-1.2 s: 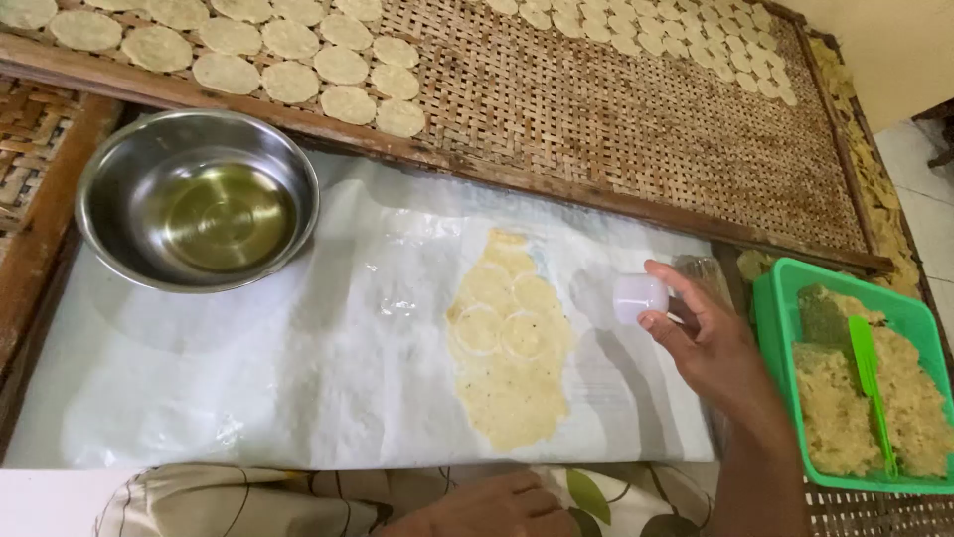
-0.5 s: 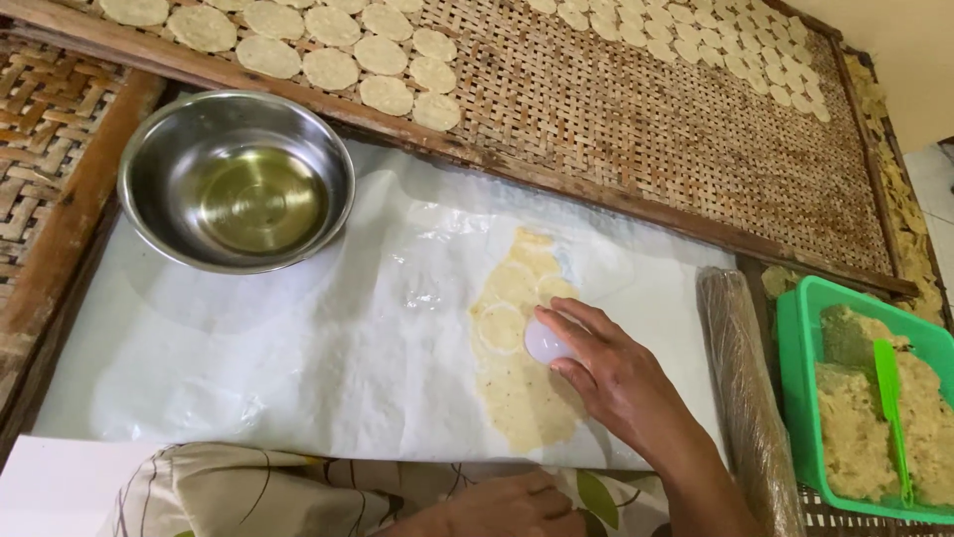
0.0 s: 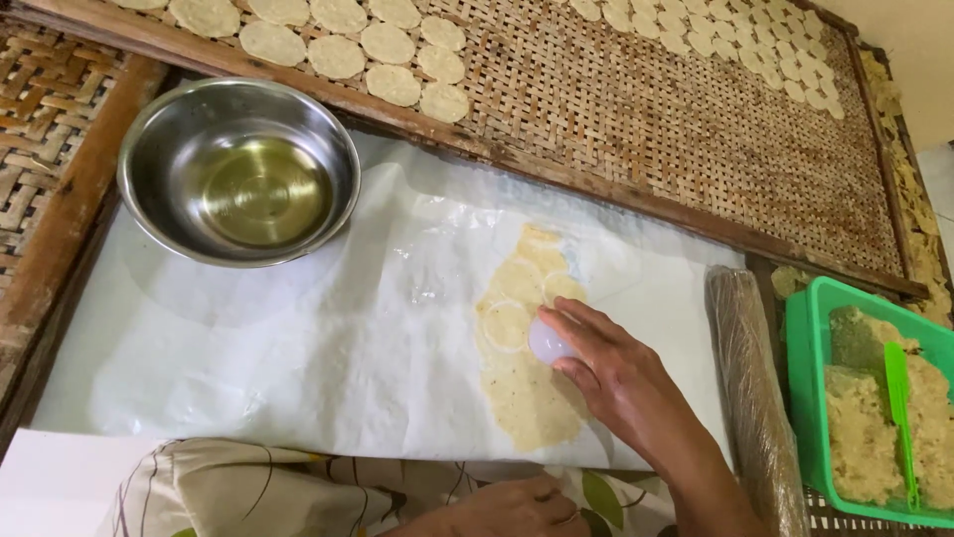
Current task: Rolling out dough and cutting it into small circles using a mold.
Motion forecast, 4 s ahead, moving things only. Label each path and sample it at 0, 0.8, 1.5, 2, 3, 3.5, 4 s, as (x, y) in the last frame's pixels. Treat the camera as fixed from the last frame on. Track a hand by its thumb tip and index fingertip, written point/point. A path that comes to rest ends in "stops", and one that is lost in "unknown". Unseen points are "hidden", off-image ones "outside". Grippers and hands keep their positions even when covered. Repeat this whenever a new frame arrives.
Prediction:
small translucent white round mold: (552, 339) (538, 402) (511, 398) (511, 404) (577, 420) (579, 415) (563, 421)
left hand: outside/(573, 527) outside outside outside outside stops
right hand: (559, 365)/(545, 313) (547, 427)/(530, 368) (515, 437)/(499, 370) (515, 439)/(499, 376) (583, 453)/(569, 400) (590, 450)/(572, 392) (573, 454)/(556, 400)

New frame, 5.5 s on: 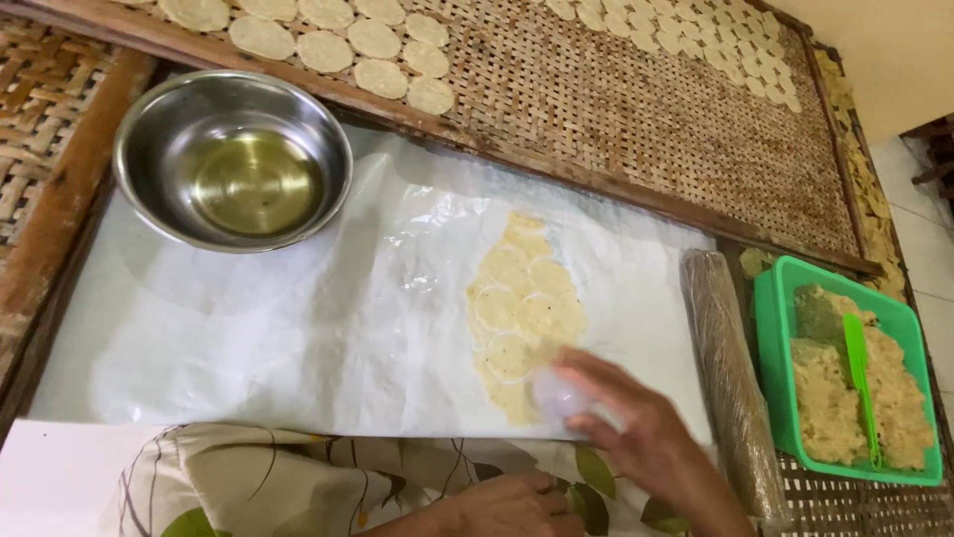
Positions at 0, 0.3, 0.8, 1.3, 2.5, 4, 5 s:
small translucent white round mold: (559, 392) (618, 372) (607, 349) (635, 328) (541, 393) (638, 348) (638, 348)
left hand: outside/(563, 533) outside/(554, 530) outside/(561, 529) (539, 528)/(542, 520) outside/(559, 530) (543, 533)/(552, 526) (497, 485)/(518, 470)
right hand: (569, 417)/(561, 369) (626, 406)/(622, 352) (615, 371)/(606, 323) (639, 352)/(638, 299) (546, 421)/(531, 372) (574, 408)/(587, 405) (543, 371)/(526, 355)

